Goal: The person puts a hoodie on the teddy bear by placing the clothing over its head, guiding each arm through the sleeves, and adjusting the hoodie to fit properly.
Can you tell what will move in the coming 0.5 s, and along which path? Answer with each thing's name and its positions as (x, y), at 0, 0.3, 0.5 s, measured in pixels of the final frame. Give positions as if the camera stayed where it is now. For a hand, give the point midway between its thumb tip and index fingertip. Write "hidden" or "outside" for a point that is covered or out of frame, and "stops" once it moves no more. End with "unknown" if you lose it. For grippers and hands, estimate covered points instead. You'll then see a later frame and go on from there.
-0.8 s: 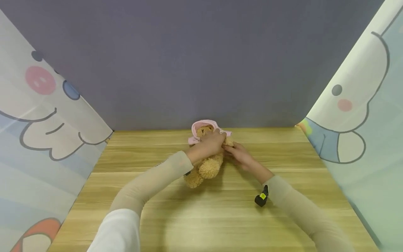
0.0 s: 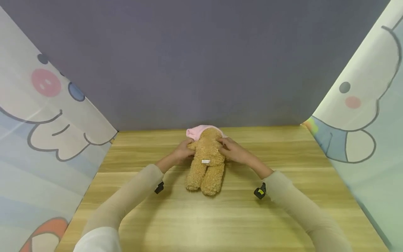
small pink hoodie: (198, 131) (199, 130) (209, 127)
right hand: (219, 142) (221, 138) (223, 134)

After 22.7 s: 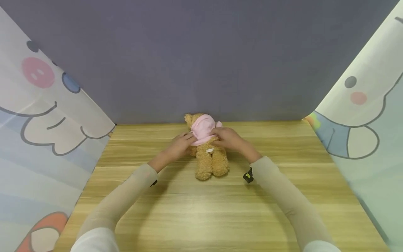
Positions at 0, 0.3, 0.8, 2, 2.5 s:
tan teddy bear: (207, 149) (208, 148) (206, 149) (197, 152) hidden
left hand: (194, 147) (196, 147) (193, 146) (199, 125) unknown
right hand: (211, 142) (212, 140) (210, 144) (198, 146) unknown

